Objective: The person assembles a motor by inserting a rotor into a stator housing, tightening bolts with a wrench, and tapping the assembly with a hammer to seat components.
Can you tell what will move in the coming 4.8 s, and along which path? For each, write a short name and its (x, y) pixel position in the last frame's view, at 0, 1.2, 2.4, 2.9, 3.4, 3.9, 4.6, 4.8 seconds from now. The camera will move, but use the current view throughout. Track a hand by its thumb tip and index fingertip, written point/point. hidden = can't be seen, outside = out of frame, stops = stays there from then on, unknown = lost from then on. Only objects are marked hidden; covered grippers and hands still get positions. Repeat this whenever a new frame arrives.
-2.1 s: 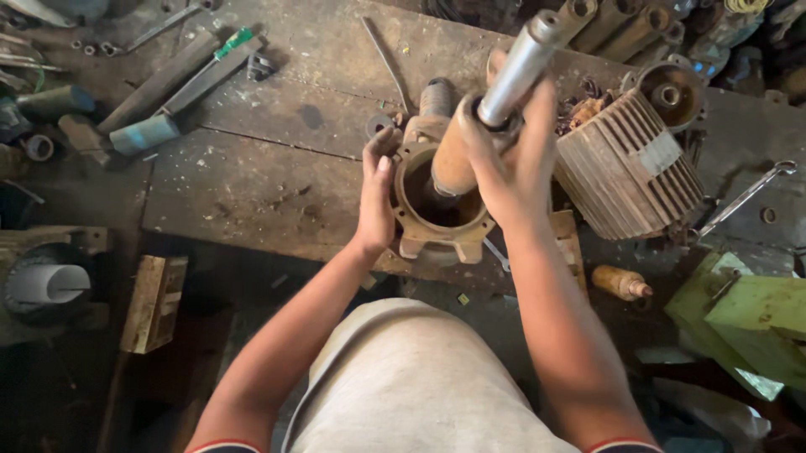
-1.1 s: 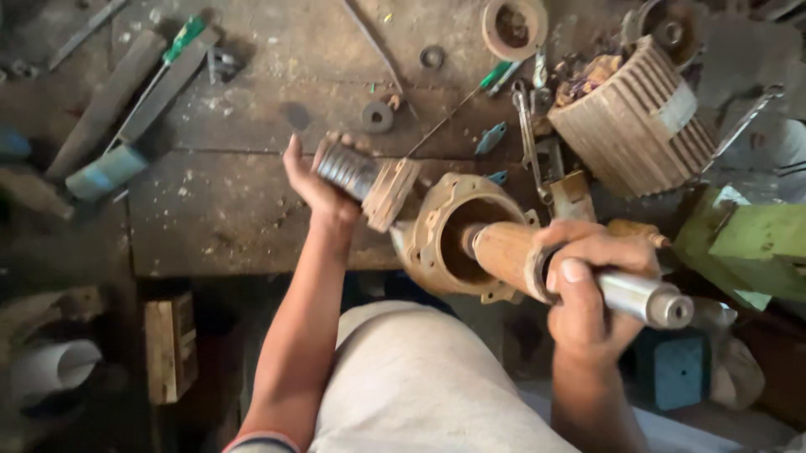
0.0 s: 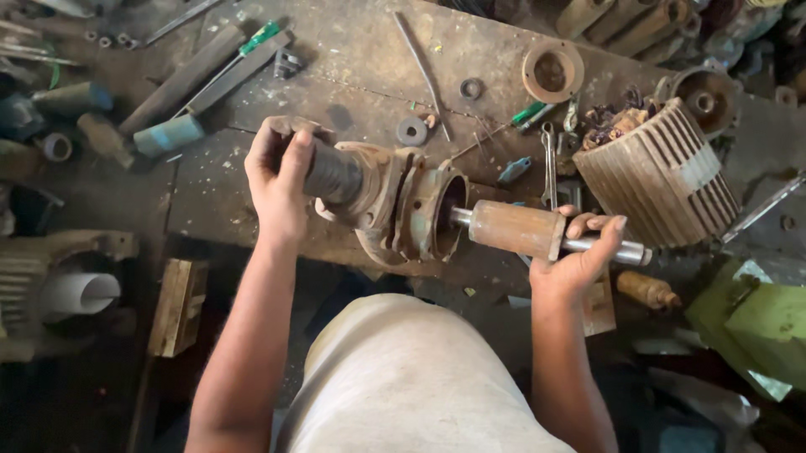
rusty pump housing with rotor and steel shaft: (447, 216) (443, 216) (427, 223) (438, 221) (435, 211) (420, 198) (410, 194) (415, 192)
left hand: (306, 133)/(312, 136) (349, 104)/(330, 104) (345, 123)/(329, 117) (345, 125)/(326, 121) (348, 129)/(328, 128) (348, 137)/(326, 138) stops
right hand: (625, 225)/(596, 231) (555, 223)/(577, 205) (308, 211)/(305, 202) (431, 183)/(437, 167) (430, 163)/(438, 150) (428, 177)/(428, 157) (447, 170)/(460, 138) (658, 168)/(675, 157)

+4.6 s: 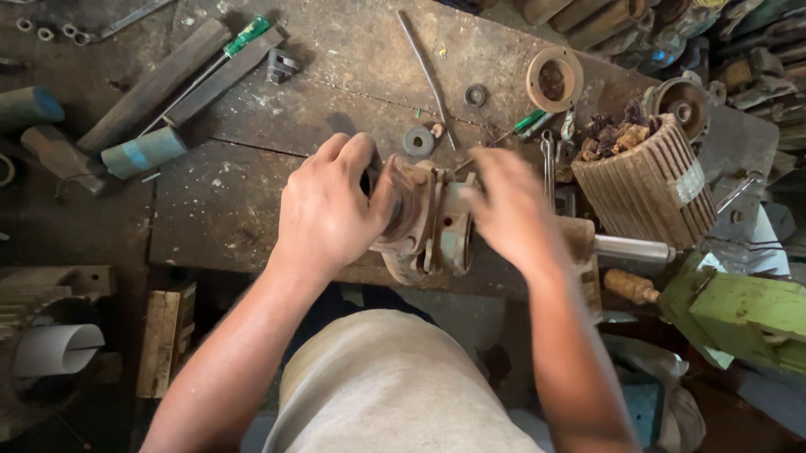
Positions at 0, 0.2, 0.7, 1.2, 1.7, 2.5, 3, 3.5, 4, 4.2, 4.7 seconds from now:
rusty pump housing with rotor and steel shaft: (461, 226) (467, 225) (457, 221) (396, 214) (354, 212) (351, 207) (349, 204) (348, 204) (367, 178) (357, 167) (363, 196)
left hand: (395, 164)/(366, 166) (393, 165)/(365, 167) (358, 149)/(333, 152) (224, 97)/(236, 117) (315, 156)/(323, 131) (315, 144)/(340, 122) (317, 148)/(340, 135) (321, 145)/(341, 132) (306, 130)/(327, 111) (296, 130)/(317, 113) (310, 151)/(336, 129)
right hand: (476, 187)/(490, 154) (686, 196)/(696, 183) (720, 211)/(675, 255) (624, 130)/(605, 210) (498, 56)/(493, 167) (509, 101)/(478, 184) (509, 162)/(494, 230) (501, 178)/(493, 228) (501, 200)/(457, 92) (368, 170)/(391, 97) (425, 201)/(444, 159)

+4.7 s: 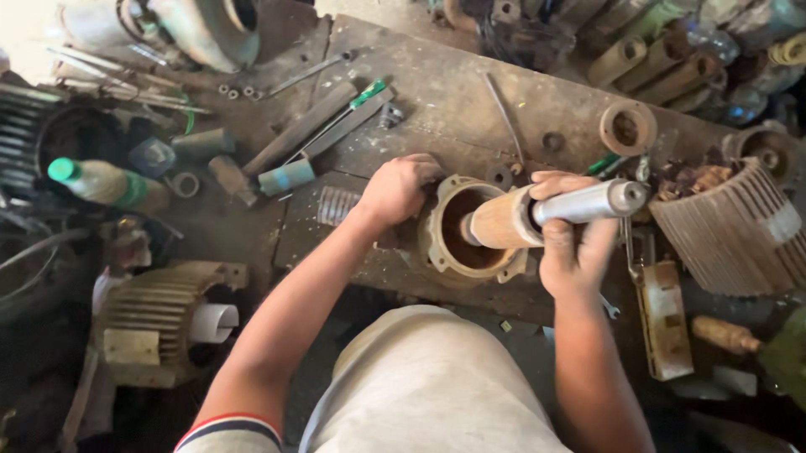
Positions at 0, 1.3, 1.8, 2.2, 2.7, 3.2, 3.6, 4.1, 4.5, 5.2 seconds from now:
rusty pump housing with rotor and steel shaft: (476, 226) (480, 234) (474, 243) (470, 247) (478, 254) (475, 251) (478, 237) (473, 241) stops
left hand: (422, 194)/(444, 177) (429, 197)/(444, 183) (425, 216)/(434, 201) (424, 224)/(432, 208) (426, 228)/(427, 201) (391, 296)/(386, 234) (399, 304)/(388, 246) (398, 307)/(387, 235) (420, 306)/(399, 219) (434, 274)/(411, 197)
right hand: (551, 220)/(563, 190) (498, 242)/(554, 186) (480, 237)/(540, 206) (472, 251)/(531, 213) (493, 268)/(555, 228) (511, 261)/(568, 226) (537, 255)/(595, 212) (516, 246)/(574, 211) (498, 247)/(557, 217) (459, 259)/(506, 209)

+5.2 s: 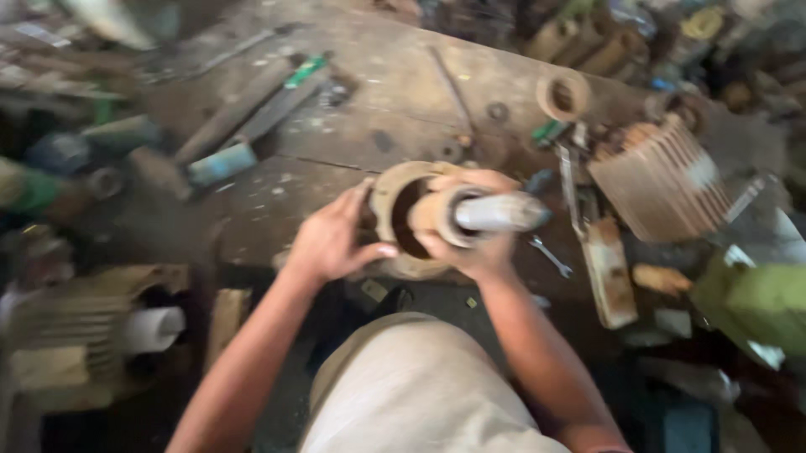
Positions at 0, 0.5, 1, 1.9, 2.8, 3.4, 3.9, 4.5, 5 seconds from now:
rusty pump housing with rotor and steel shaft: (431, 218) (425, 211) (418, 226) (453, 233) (472, 254) (457, 240) (455, 241) (450, 241) (452, 230)
sledge hammer with wooden handle: (217, 126) (217, 126) (217, 126) (217, 126) (217, 126) (225, 86) (262, 99) (510, 131) (549, 183)
left hand: (399, 250)/(369, 172) (406, 259)/(351, 216) (426, 261)/(364, 253) (458, 271)/(388, 249) (343, 225)/(324, 227) (204, 109)/(187, 97) (246, 124)/(247, 76) (482, 172)/(515, 158) (471, 253)/(446, 181)
right hand: (423, 234)/(467, 180) (428, 245)/(445, 164) (432, 264)/(445, 186) (462, 253)/(498, 188) (464, 269)/(525, 209) (449, 275)/(500, 211) (445, 288)/(492, 200) (449, 279)/(472, 194) (471, 289)/(512, 177)

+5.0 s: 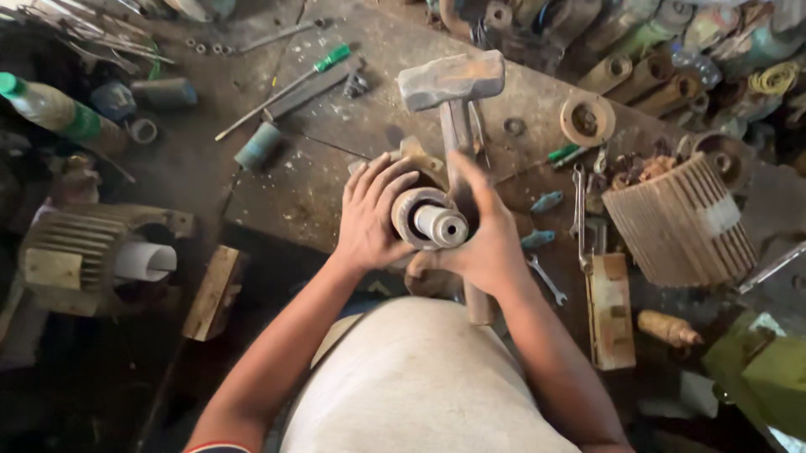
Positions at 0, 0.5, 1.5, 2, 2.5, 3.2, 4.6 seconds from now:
sledge hammer with wooden handle: (460, 145) (568, 288) (532, 272) (494, 278) (494, 278) (494, 278) hidden
left hand: (433, 244)/(414, 171) (441, 232)/(414, 169) (439, 238)/(417, 171) (443, 242)/(423, 173) (441, 249)/(426, 171) (403, 277)/(389, 261) (398, 271)/(390, 258)
right hand: (414, 264)/(460, 163) (538, 301)/(552, 265) (513, 282)/(530, 246) (500, 271)/(509, 244) (426, 268)/(496, 220) (409, 189)/(419, 167) (399, 212)/(408, 191)

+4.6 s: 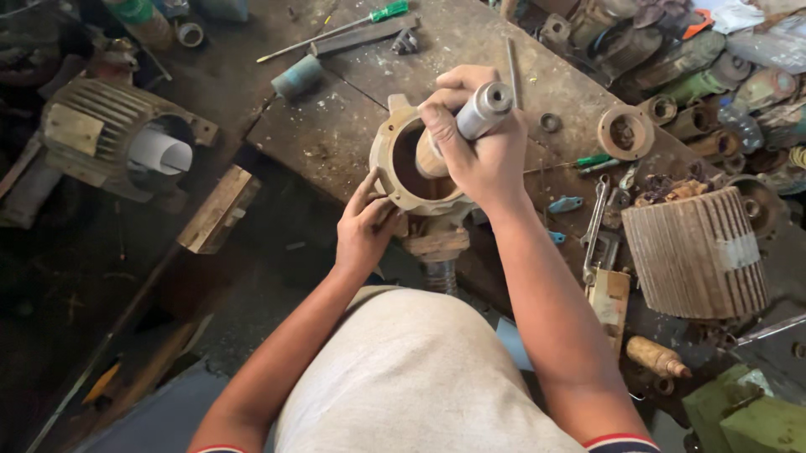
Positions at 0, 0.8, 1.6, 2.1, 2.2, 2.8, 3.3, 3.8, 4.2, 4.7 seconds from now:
rusty pump housing with rotor and steel shaft: (435, 161) (434, 163) (436, 162) (436, 164) (435, 165) (436, 166) (437, 170) (436, 170) (431, 160) (401, 143)
sledge hammer with wooden handle: hidden (504, 229) (555, 240) (567, 232) (542, 238) (522, 240) (523, 239) (500, 239) stops
left hand: (399, 213)/(395, 196) (397, 219)/(391, 208) (397, 222)/(393, 209) (396, 221)/(393, 206) (397, 221)/(394, 207) (401, 221)/(393, 206) (402, 224)/(396, 209) (401, 226)/(396, 216) (397, 217)/(379, 187) (338, 190)/(334, 165)
right hand: (427, 112)/(439, 97) (493, 248)/(517, 226) (545, 231)/(535, 228) (551, 226)/(543, 224) (536, 230)/(530, 229) (508, 246)/(522, 237) (510, 246)/(528, 233) (502, 231)/(574, 171) (449, 71)/(471, 77) (490, 32)/(507, 44)

